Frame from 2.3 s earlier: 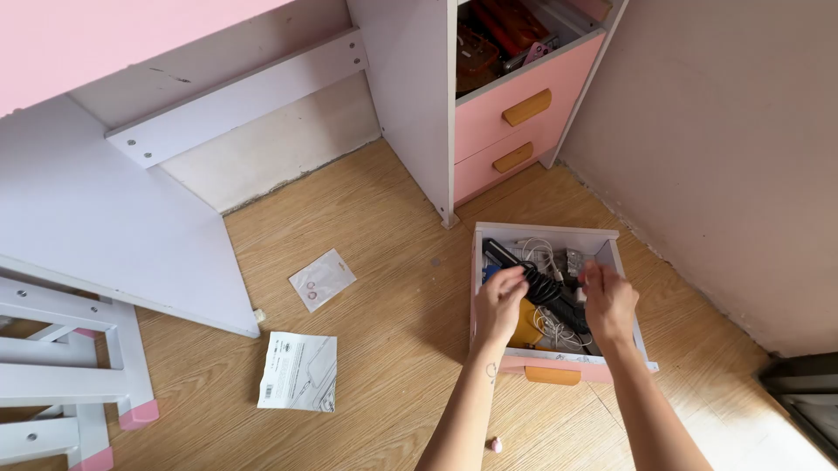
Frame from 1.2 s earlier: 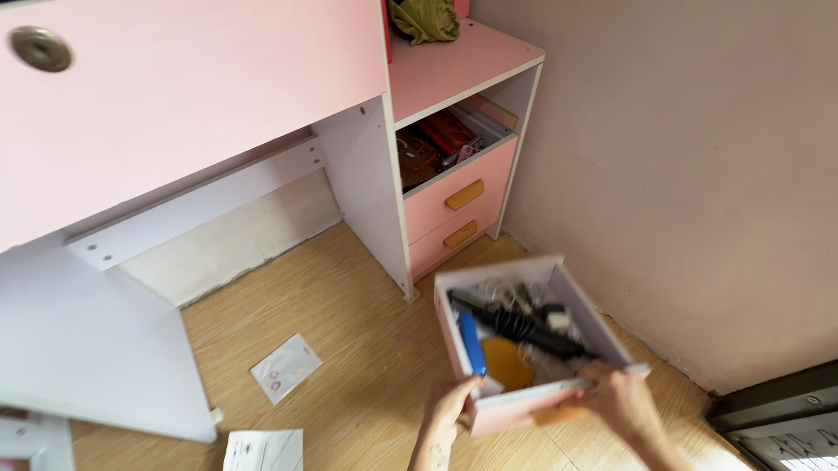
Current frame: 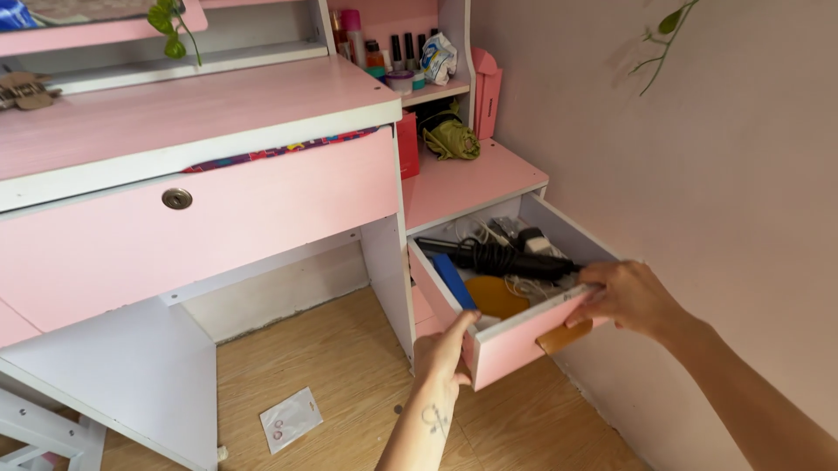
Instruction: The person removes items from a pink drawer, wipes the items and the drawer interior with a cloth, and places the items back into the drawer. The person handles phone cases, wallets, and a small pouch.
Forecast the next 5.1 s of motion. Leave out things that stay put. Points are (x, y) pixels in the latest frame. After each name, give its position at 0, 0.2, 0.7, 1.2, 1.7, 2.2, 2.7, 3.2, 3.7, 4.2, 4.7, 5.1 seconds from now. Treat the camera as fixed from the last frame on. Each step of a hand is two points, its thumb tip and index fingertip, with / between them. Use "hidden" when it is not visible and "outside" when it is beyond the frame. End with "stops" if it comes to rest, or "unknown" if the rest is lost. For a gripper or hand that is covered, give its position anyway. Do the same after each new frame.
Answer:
pink drawer with hair iron and cables: (513, 290) (503, 284) (493, 251) (484, 239) stops
pink drawer with wallets: (424, 309) (424, 309) (424, 309) (424, 309) (424, 309) (424, 309) (424, 309) (424, 309) (486, 283) (505, 294) (519, 346) (529, 464)
crumpled white cloth: hidden hidden hidden (530, 251) (470, 195) (527, 169) (516, 174) (508, 253) (501, 311) (533, 339) (567, 443) outside
left hand: (475, 315)/(466, 327) (464, 291)/(458, 317) (465, 309)/(460, 250) (449, 270)/(443, 231) (451, 246)/(439, 213) (445, 243)/(441, 215) (452, 246)/(447, 213) (447, 243)/(452, 221) (445, 243)/(449, 219) (457, 271)/(446, 237) (481, 387)/(474, 386) outside
right hand: (566, 319)/(577, 293) (551, 304)/(565, 279) (484, 272)/(514, 240) (509, 244)/(519, 235) (486, 197)/(477, 188) (515, 178)/(516, 179) (509, 178)/(510, 180) (481, 289)/(484, 277) (513, 290)/(510, 290) (540, 319)/(538, 315) (587, 416)/(582, 407) outside

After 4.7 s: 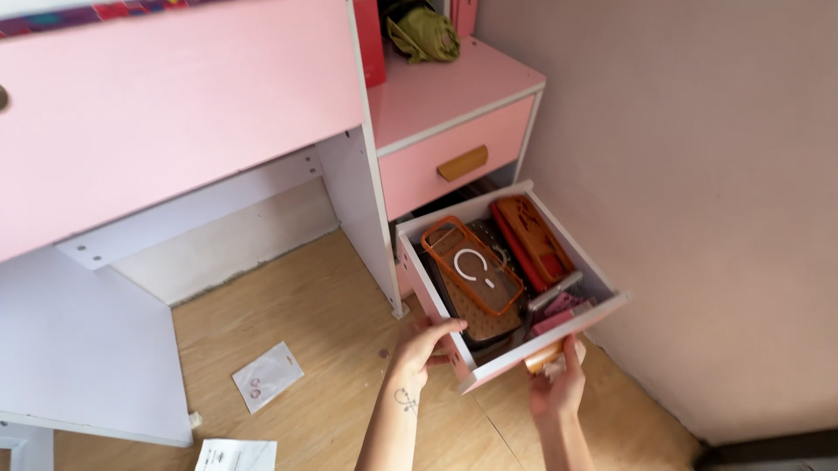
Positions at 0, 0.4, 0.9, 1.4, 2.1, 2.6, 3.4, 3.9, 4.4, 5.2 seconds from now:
pink drawer with wallets: (504, 281) (518, 391) (506, 415) (494, 441) (491, 470) stops
crumpled white cloth: (554, 368) outside outside outside (581, 445) (568, 420) (565, 468) (589, 457) (612, 447) (555, 427)
solid orange patterned phone case: (530, 238) (530, 238) (530, 238) (530, 238) (529, 437) (526, 421) outside outside outside outside
clear phone case with orange rim: (471, 266) (471, 266) (471, 266) (471, 266) (449, 440) (491, 415) outside outside outside (505, 441)
left hand: (465, 327)/(457, 326) (469, 418)/(463, 416) (443, 419)/(438, 421) (427, 441)/(419, 435) (440, 421)/(434, 408) (485, 417)/(481, 403) (435, 372)/(438, 372) (437, 373)/(440, 369) (440, 370)/(444, 366) (450, 364)/(450, 350)
right hand: (573, 340)/(568, 331) (581, 463)/(566, 446) outside (601, 460)/outside (525, 418)/(526, 421) (554, 420)/(553, 423) (549, 469)/(554, 470) (581, 455)/(578, 449) (600, 439)/(614, 437) (531, 418)/(529, 411)

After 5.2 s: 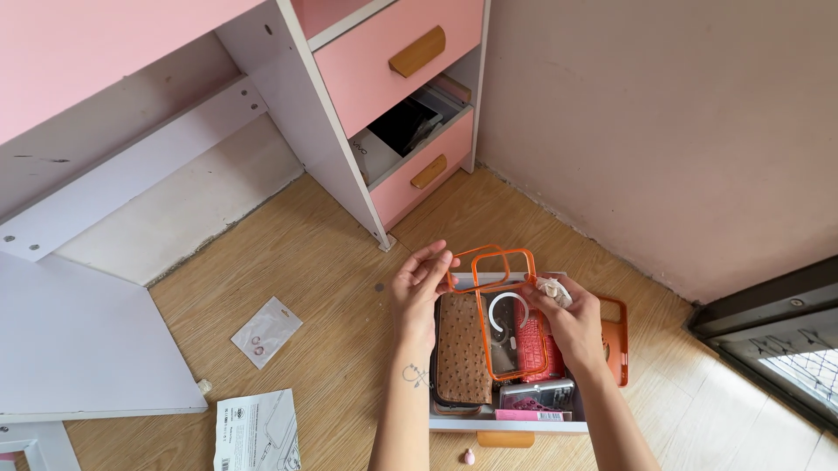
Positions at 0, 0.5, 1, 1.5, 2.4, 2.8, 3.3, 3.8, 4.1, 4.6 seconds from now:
crumpled white cloth: (555, 292) (536, 290) (512, 290) (523, 287) (520, 288) (530, 285) (533, 283) (531, 282) (533, 284) (546, 281)
clear phone case with orange rim: (511, 314) (490, 320) (526, 323) (502, 326) (474, 327) (484, 320) (490, 313) (482, 321) (495, 325) (510, 332)
small orange camera frame: (474, 267) (480, 271) (445, 279) (457, 273) (457, 274) (467, 271) (469, 271) (472, 279) (485, 281) (506, 287)
left hand: (445, 257)/(443, 247) (438, 265)/(459, 258) (404, 255)/(473, 248) (419, 253)/(458, 227) (417, 253)/(459, 220) (423, 253)/(464, 231) (432, 252)/(465, 235) (449, 248)/(460, 249) (450, 259)/(471, 254) (476, 273)/(488, 255)
right hand: (531, 290)/(529, 286) (511, 290)/(506, 281) (497, 292)/(481, 290) (505, 284)/(495, 280) (495, 284)/(495, 285) (506, 281)/(507, 287) (510, 277)/(514, 281) (511, 271)/(509, 282) (504, 280)/(517, 285) (525, 272)/(537, 278)

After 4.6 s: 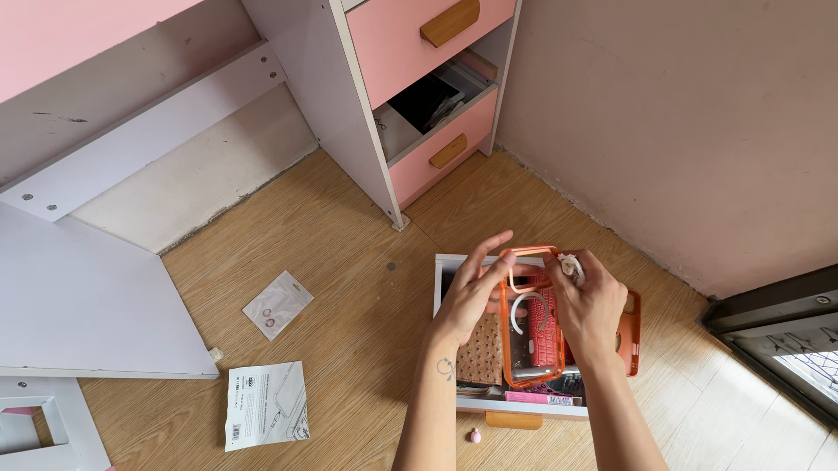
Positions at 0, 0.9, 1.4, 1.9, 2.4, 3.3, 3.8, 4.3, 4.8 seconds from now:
crumpled white cloth: (571, 267) (573, 264) (571, 263) (571, 259) (568, 272) (495, 292) (572, 269) (562, 276) (565, 276)
clear phone case with orange rim: (532, 317) (523, 310) (519, 308) (517, 310) (519, 300) (489, 262) (498, 285) (506, 296) (512, 303)
small orange camera frame: (529, 271) (523, 266) (518, 265) (517, 264) (512, 254) (477, 246) (475, 246) (493, 255) (509, 262)
left hand: (501, 255)/(512, 237) (505, 268)/(509, 244) (499, 252)/(506, 246) (498, 251)/(503, 244) (509, 269)/(499, 231) (438, 235)/(478, 227) (430, 234)/(480, 223) (453, 235)/(494, 236) (478, 235)/(505, 249)
right hand: (550, 257)/(561, 264) (550, 260)/(562, 255) (542, 257)/(552, 254) (539, 255)/(549, 255) (537, 273)/(541, 279) (475, 292)/(485, 268) (535, 269)/(539, 258) (537, 275)/(532, 269) (549, 273)/(541, 275)

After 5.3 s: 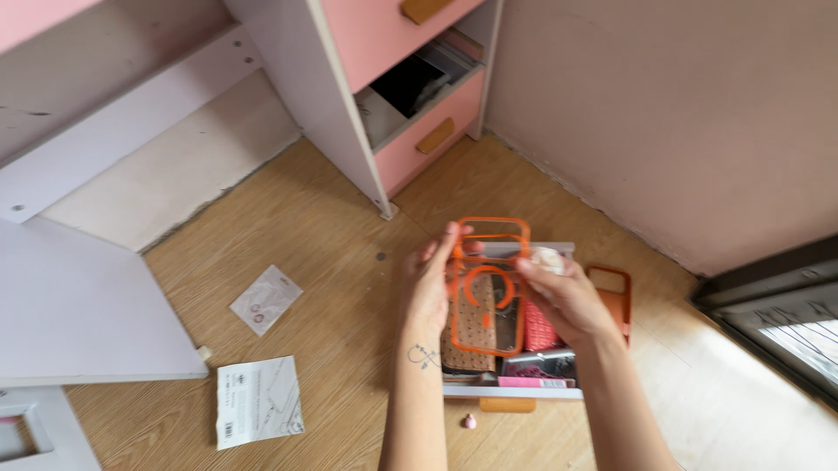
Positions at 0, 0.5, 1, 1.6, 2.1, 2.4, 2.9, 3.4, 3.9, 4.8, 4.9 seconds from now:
crumpled white cloth: (547, 260) (503, 278) (504, 289) (510, 272) (565, 270) (579, 277) (599, 288) (518, 303) (485, 325) (529, 276) (529, 266)
clear phone case with orange rim: (490, 287) (494, 295) (488, 310) (480, 289) (515, 284) (700, 338) (695, 394) stops
small orange camera frame: (492, 241) (488, 252) (484, 261) hidden hidden hidden (689, 376) stops
brown dotted leather wallet: (469, 327) (469, 327) (469, 327) (469, 327) (469, 327) (469, 327) (470, 314) (459, 307) (456, 302) (365, 332) (375, 330)
clear phone case with orange rim: hidden hidden hidden hidden hidden hidden hidden (470, 362) (470, 362) (478, 270) (475, 260)
left hand: (450, 231)/(467, 234) (466, 244)/(480, 247) (455, 240)/(496, 248) (437, 230)/(477, 240) (503, 241)/(476, 239) (495, 281)/(456, 268) (492, 326)/(450, 268) (487, 309)/(437, 259) (474, 306)/(445, 261) (403, 266)/(379, 262) (412, 251)/(430, 249)
right hand: (524, 265)/(523, 259) (472, 295)/(484, 277) (479, 315)/(488, 276) (491, 286)/(491, 267) (537, 284)/(555, 270) (701, 327)/(729, 343) (588, 282)/(592, 284) (501, 308)/(501, 301) (475, 334)/(488, 335) (501, 276)/(503, 279) (502, 266)/(502, 269)

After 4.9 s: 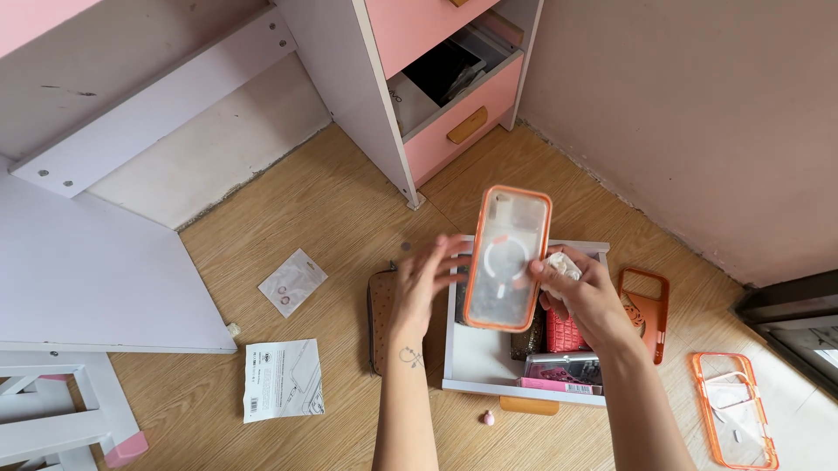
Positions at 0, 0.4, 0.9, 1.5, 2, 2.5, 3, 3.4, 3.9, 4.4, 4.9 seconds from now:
crumpled white cloth: (563, 268) (574, 274) (589, 280) (607, 289) (593, 309) (585, 318) (565, 294) (551, 278) (687, 263) hidden hidden
clear phone case with orange rim: (508, 259) (527, 262) (562, 267) (625, 282) (614, 301) (603, 300) (550, 297) (504, 287) (487, 277) (511, 284) (527, 295)
frosted translucent phone case: (508, 262) (536, 267) (574, 274) (625, 284) (615, 303) (605, 302) (545, 282) (520, 279) (647, 231) (709, 314) (792, 423)
left hand: (440, 246)/(457, 244) (534, 286)/(521, 252) (565, 302)/(552, 269) (612, 295)/(607, 262) (562, 247)/(555, 216) (568, 264)/(554, 232) (526, 243)/(496, 226) (468, 232)/(506, 232) (424, 237)/(477, 214) (452, 228)/(517, 212) (493, 234)/(538, 234)
right hand: (535, 267)/(533, 270) (541, 259)/(532, 244) (576, 278)/(543, 246) (695, 282)/(595, 232) (684, 281)/(564, 245) (678, 284)/(560, 250) (601, 292)/(531, 255) (526, 272)/(538, 261) (683, 243)/(683, 236) (758, 350)/(784, 352) (526, 279)/(521, 262)

